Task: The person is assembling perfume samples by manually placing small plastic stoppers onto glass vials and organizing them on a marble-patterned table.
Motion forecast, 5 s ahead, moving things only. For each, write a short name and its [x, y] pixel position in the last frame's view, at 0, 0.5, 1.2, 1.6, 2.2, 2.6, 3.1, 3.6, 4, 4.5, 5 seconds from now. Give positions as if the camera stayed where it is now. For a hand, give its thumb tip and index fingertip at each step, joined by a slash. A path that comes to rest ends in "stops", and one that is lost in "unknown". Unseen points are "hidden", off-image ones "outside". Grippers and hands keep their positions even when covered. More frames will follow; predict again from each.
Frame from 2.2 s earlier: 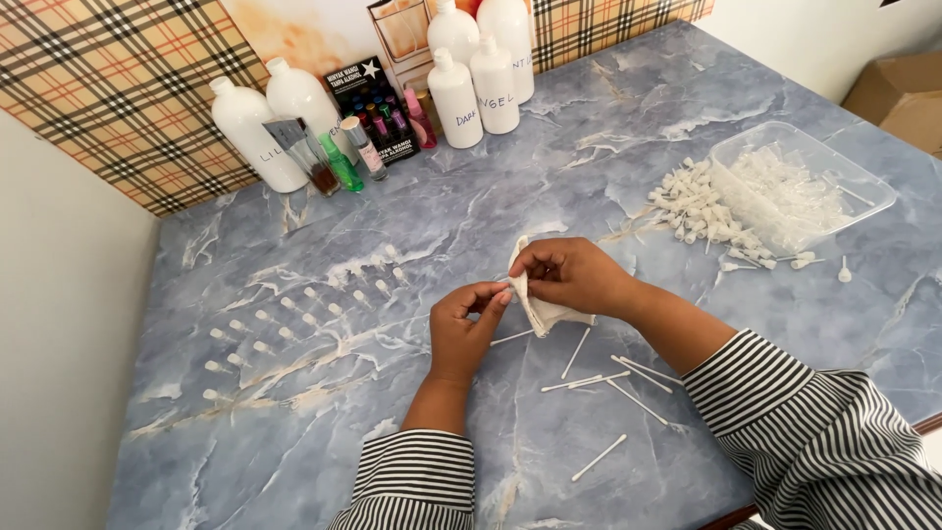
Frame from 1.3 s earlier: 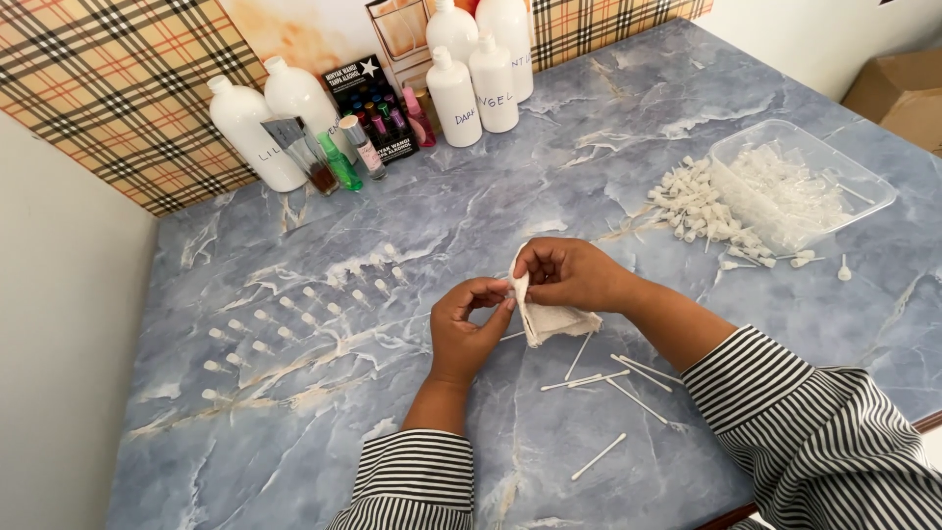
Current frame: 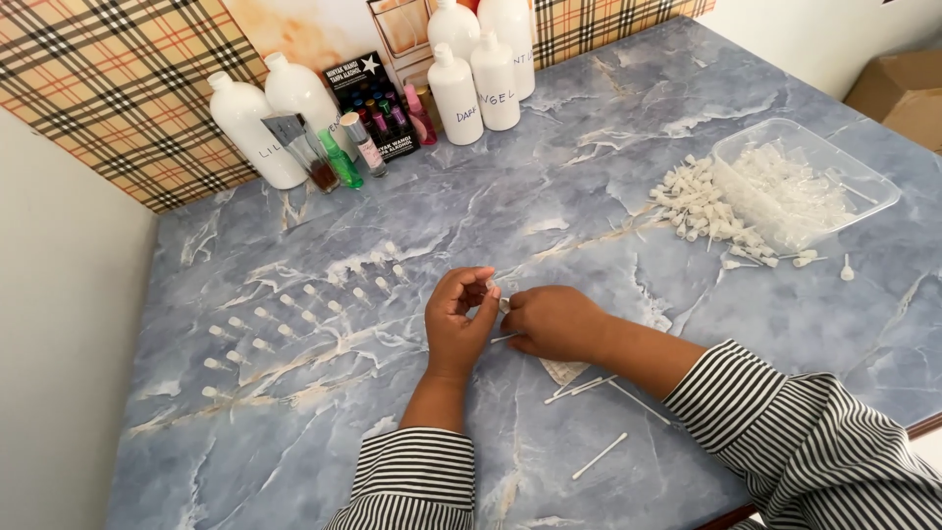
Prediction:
white cotton swab: [503, 339] [499, 344] [518, 272] [515, 277] [516, 274] [516, 270] [520, 270] [527, 274] [533, 274] [543, 309] [540, 319]
left hand: [496, 287]/[489, 271] [497, 288]/[492, 271] [494, 286]/[486, 267] [510, 293]/[504, 273] [515, 294]/[509, 275] [517, 294]/[509, 275] [516, 294]/[508, 275] [514, 293]/[504, 274] [516, 293]/[506, 274] [487, 281]/[486, 263] [493, 284]/[487, 267]
right hand: [513, 343]/[516, 330] [505, 337]/[510, 334] [516, 269]/[514, 267] [519, 277]/[517, 275] [523, 279]/[507, 260] [523, 278]/[507, 253] [525, 278]/[509, 250] [527, 279]/[511, 249] [525, 281]/[510, 249] [540, 320]/[529, 313] [537, 302]/[529, 292]

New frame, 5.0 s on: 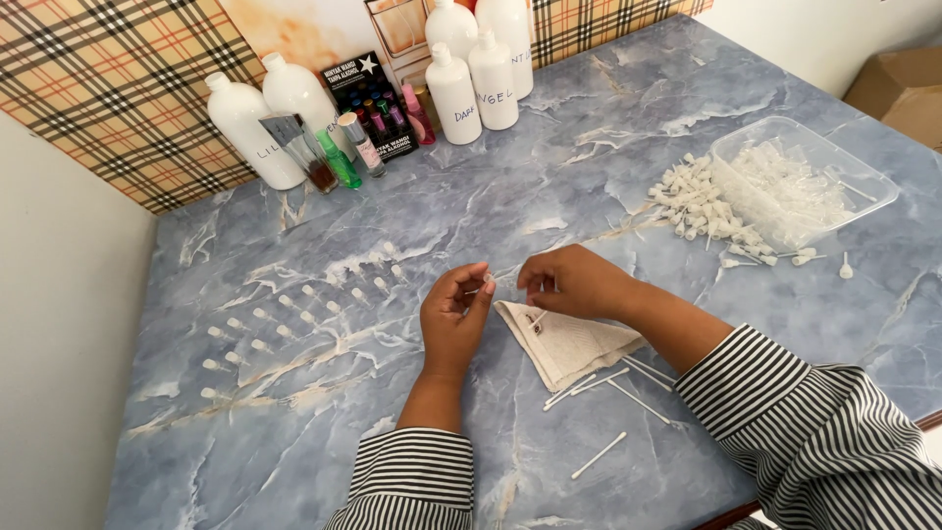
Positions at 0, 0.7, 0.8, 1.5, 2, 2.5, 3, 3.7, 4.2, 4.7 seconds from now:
small clear glass vial: [489, 280] [505, 282] [506, 282] [510, 286] [511, 288] [512, 288] [511, 288] [508, 275] stops
left hand: [489, 284]/[484, 267] [509, 291]/[496, 266] [508, 289]/[496, 265] [514, 297]/[508, 280] [512, 297]/[508, 285] [511, 297]/[507, 287] [512, 297]/[507, 288] [509, 289]/[501, 262] [493, 280]/[483, 265] [503, 285]/[493, 272]
right hand: [533, 301]/[526, 292] [515, 291]/[499, 276] [514, 284]/[500, 273] [517, 275]/[510, 264] [517, 281]/[508, 273] [520, 283]/[512, 280] [517, 284]/[509, 282] [514, 288]/[506, 250] [519, 268]/[520, 252] [519, 264]/[519, 247]

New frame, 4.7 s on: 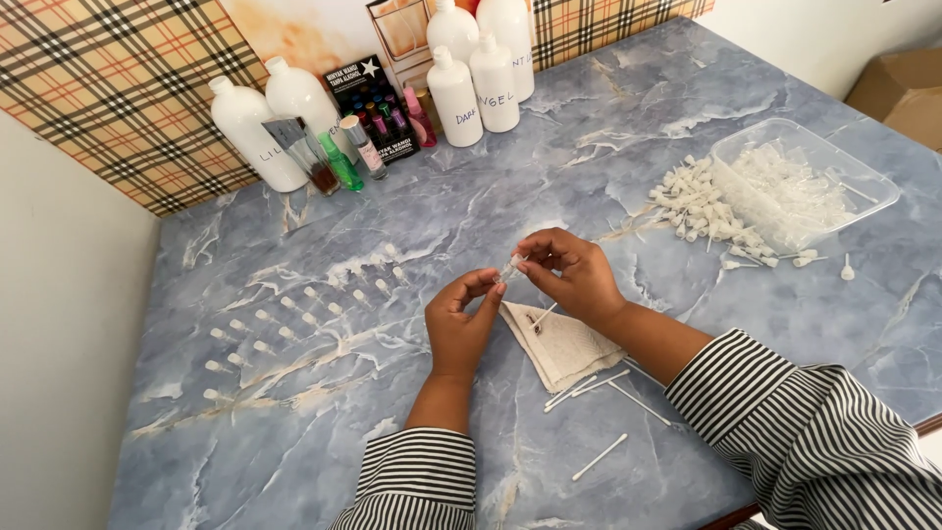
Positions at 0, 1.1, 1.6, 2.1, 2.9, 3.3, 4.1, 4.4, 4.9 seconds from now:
small clear glass vial: [506, 272] [503, 277] [508, 275] [508, 275] [504, 279] [457, 278] [261, 394] [251, 396] [246, 391]
white plastic stopper: [517, 259] [499, 265] [505, 259] [505, 260] [505, 268] [452, 265] [249, 387] [239, 390] [233, 386]
left hand: [504, 286]/[494, 273] [512, 293]/[496, 268] [510, 293]/[499, 264] [511, 292]/[497, 263] [503, 283]/[497, 266] [463, 288]/[453, 270] [261, 414]/[252, 390] [256, 423]/[245, 395] [255, 423]/[241, 395]
right hand: [520, 265]/[519, 248] [510, 279]/[508, 246] [514, 275]/[507, 248] [516, 280]/[506, 244] [509, 282]/[504, 248] [470, 278]/[460, 258] [279, 391]/[271, 374] [272, 390]/[263, 376] [271, 382]/[260, 370]

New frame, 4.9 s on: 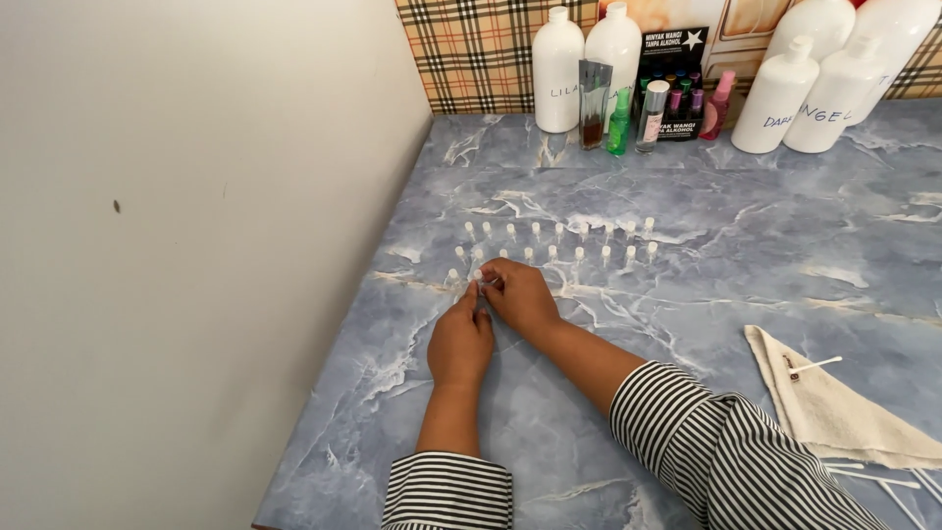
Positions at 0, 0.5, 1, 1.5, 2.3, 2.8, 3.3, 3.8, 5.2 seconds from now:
left hand: [480, 315]/[473, 286] [482, 317]/[473, 289] [558, 346]/[558, 338] [793, 329]/[799, 303] [826, 354]/[826, 328] [834, 352]/[828, 329] outside outside outside
right hand: [488, 289]/[484, 274] [490, 291]/[486, 275] [559, 338]/[550, 322] [846, 325]/[841, 304] [835, 354]/[827, 339] [835, 355]/[833, 339] outside outside outside

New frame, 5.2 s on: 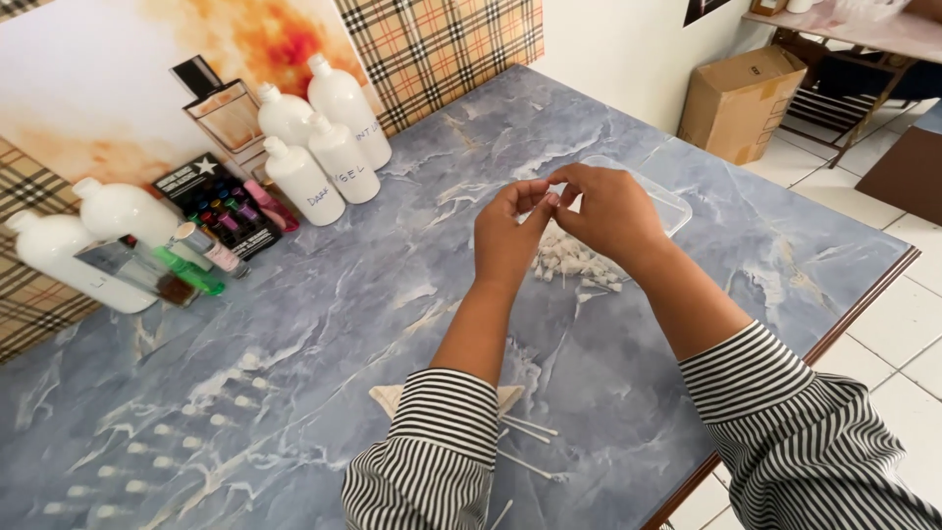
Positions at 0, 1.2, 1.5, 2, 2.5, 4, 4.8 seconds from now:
small clear glass vial: [555, 196] [377, 368] [379, 370] [379, 369] [371, 371] [369, 370] [375, 377]
left hand: [558, 199]/[549, 187] [374, 389]/[369, 369] [378, 389]/[372, 372] [374, 387]/[370, 366] [369, 383]/[367, 364] [370, 385]/[351, 362] [378, 387]/[369, 366]
right hand: [556, 206]/[553, 184] [382, 370]/[376, 347] [384, 370]/[377, 348] [389, 372]/[379, 349] [384, 378]/[373, 363] [385, 369]/[379, 354] [381, 380]/[378, 364]

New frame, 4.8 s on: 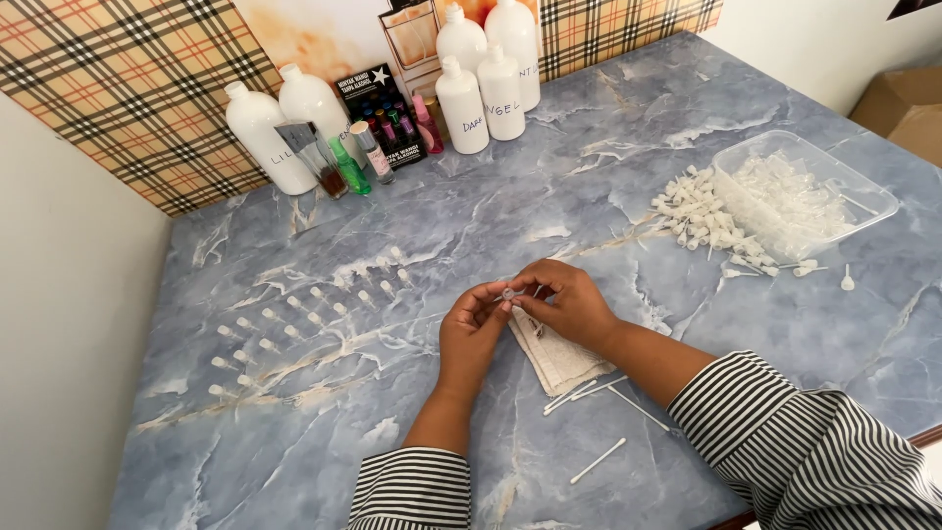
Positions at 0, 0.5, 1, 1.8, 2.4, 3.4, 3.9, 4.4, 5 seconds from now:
cream folded cloth: [561, 356] [561, 356] [561, 356] [566, 354] [550, 304] [529, 287] [509, 299] stops
right hand: [513, 299]/[513, 284] [526, 291]/[526, 278] [558, 314]/[557, 311] [543, 341]/[552, 331] [544, 269]/[535, 263] [531, 263]/[532, 245] [515, 291]/[514, 273] stops

